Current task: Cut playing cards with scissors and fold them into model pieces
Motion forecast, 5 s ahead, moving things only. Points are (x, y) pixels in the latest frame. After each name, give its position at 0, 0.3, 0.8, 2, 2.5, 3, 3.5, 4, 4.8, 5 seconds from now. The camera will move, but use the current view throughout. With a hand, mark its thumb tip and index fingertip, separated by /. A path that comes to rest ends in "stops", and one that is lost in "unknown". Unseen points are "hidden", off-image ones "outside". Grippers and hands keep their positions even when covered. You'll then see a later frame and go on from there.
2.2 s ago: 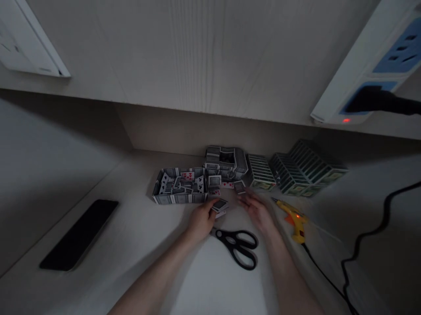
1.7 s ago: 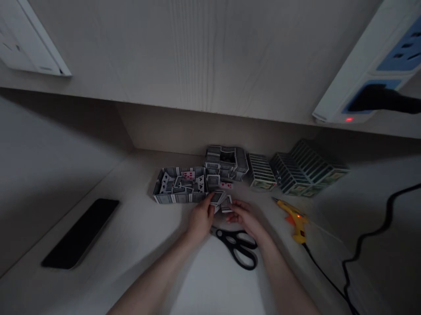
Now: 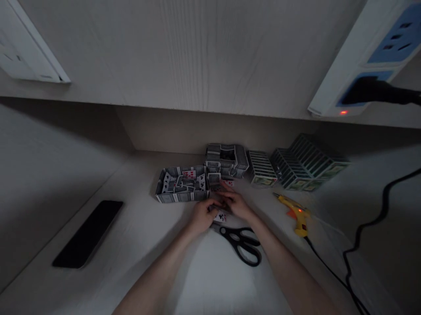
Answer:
folded playing card piece: (221, 214) (218, 207) (217, 202) (221, 201) (220, 198) (219, 199) (219, 199) (221, 195) stops
left hand: (215, 210)/(222, 207) (212, 204)/(217, 200) (212, 198)/(214, 196) (212, 203)/(215, 192) (217, 203)/(217, 190) (220, 207)/(217, 191) (219, 206)/(218, 193) (217, 201)/(214, 195) (211, 203)/(212, 192) (219, 207)/(213, 188)
right hand: (223, 197)/(216, 193) (231, 194)/(228, 189) (225, 201)/(231, 198) (227, 203)/(221, 196) (225, 204)/(219, 192) (225, 204)/(219, 193) (226, 203)/(219, 193) (224, 200)/(223, 201) (240, 188)/(233, 182) (229, 198)/(223, 188)

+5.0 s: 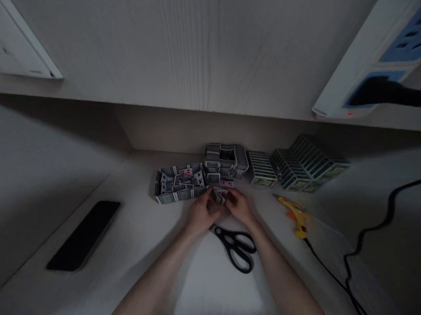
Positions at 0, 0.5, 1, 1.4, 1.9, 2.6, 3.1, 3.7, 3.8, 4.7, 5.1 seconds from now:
folded playing card piece: (214, 179) (214, 179) (214, 179) (214, 179) (214, 179) (215, 180) (223, 187) (237, 200) (233, 198) (226, 215) (228, 220)
left hand: (219, 208)/(213, 189) (214, 206)/(216, 198) (213, 202)/(214, 201) (208, 204)/(208, 196) (205, 196)/(208, 200) (207, 196)/(209, 203) (205, 196)/(208, 202) (229, 222)/(224, 201) (232, 226)/(227, 203) (220, 208)/(214, 199) (222, 212)/(217, 199)
right hand: (228, 199)/(222, 189) (223, 201)/(219, 201) (221, 206)/(217, 196) (235, 193)/(232, 183) (221, 181)/(217, 172) (221, 181)/(221, 181) unknown

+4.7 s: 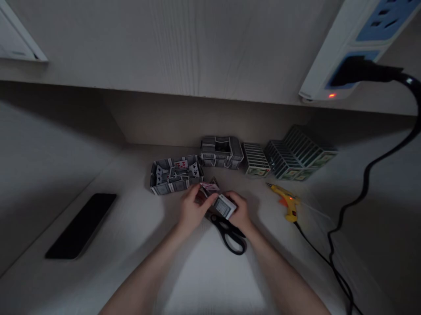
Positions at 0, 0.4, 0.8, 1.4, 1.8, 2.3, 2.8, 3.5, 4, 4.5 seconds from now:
left hand: (214, 195)/(209, 188) (217, 199)/(212, 187) (213, 197)/(209, 186) (219, 202)/(214, 190) (219, 206)/(220, 190) (215, 206)/(216, 190) (214, 206)/(217, 200) (213, 205)/(215, 205) stops
right hand: (223, 207)/(221, 200) (221, 203)/(220, 197) (225, 192)/(219, 196) (223, 198)/(221, 194) (220, 196)/(221, 196) (222, 200)/(216, 193) (220, 203)/(214, 198) (218, 208)/(216, 201) (224, 189)/(223, 180) (213, 181)/(210, 172)

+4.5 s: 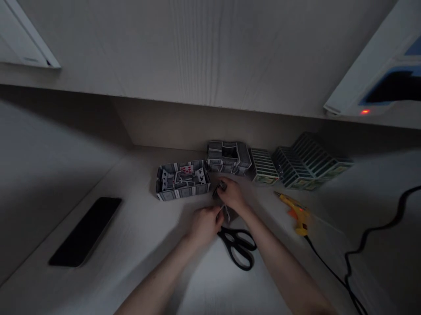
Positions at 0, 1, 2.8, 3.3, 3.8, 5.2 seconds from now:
open tray made of playing cards: (183, 180) (183, 180) (187, 199) (195, 199) stops
folded playing card piece: (218, 191) (217, 179) stops
folded playing card piece: (226, 213) (222, 211) (235, 182) stops
small playing card scraps: hidden hidden hidden hidden (183, 184) (231, 209)
left hand: (221, 214)/(221, 217) (218, 210)/(217, 212) (185, 202)/(191, 192) (185, 196)/(188, 191) (189, 184)/(187, 184) (174, 188)/(182, 181)
right hand: (220, 187)/(216, 178) (227, 204)/(226, 197) (245, 195)/(242, 190) (244, 195)/(241, 191) (242, 196)/(240, 193) (229, 209)/(230, 203)

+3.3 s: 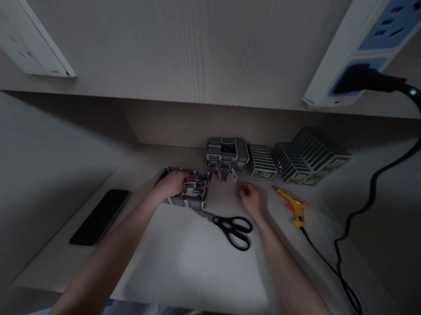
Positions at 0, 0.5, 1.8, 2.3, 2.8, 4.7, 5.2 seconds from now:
small playing card scraps: hidden (182, 178) (227, 201) (226, 201) (230, 196) (232, 202) (232, 202)
red-suit card cutting: (193, 178) (193, 178) (193, 178) (193, 178) (193, 178) hidden (182, 188)
left hand: (185, 190)/(188, 184) (187, 178)/(186, 177) (175, 182)/(182, 176) (183, 173)/(183, 174) (225, 190)/(223, 191) unknown
right hand: (241, 189)/(239, 186) (239, 190)/(237, 187) (225, 200)/(227, 196) (224, 199)/(225, 197) (232, 196)/(231, 194) (231, 195)/(229, 195) (231, 195)/(229, 197)

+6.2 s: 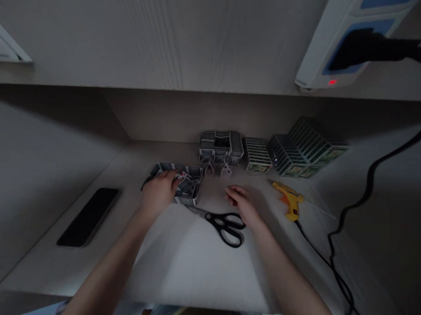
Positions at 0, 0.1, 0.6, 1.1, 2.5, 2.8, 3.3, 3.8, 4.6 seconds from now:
black scissors: (220, 222) (220, 222) (220, 222) (220, 222) (220, 222) (220, 222) (218, 224) (214, 211) (226, 202)
open tray made of playing cards: (175, 183) (174, 183) (161, 177) (152, 181) stops
three of clubs card: hidden hidden hidden hidden (219, 196) (214, 196) (205, 188) (197, 181) (189, 179)
right hand: (227, 189)/(226, 191) (228, 188)/(228, 191) (234, 184)/(234, 189) (231, 180)/(236, 175) (221, 199)/(222, 200) (222, 195)/(223, 199) (226, 227)/(226, 217) (225, 218)/(222, 212) (236, 194)/(214, 198)

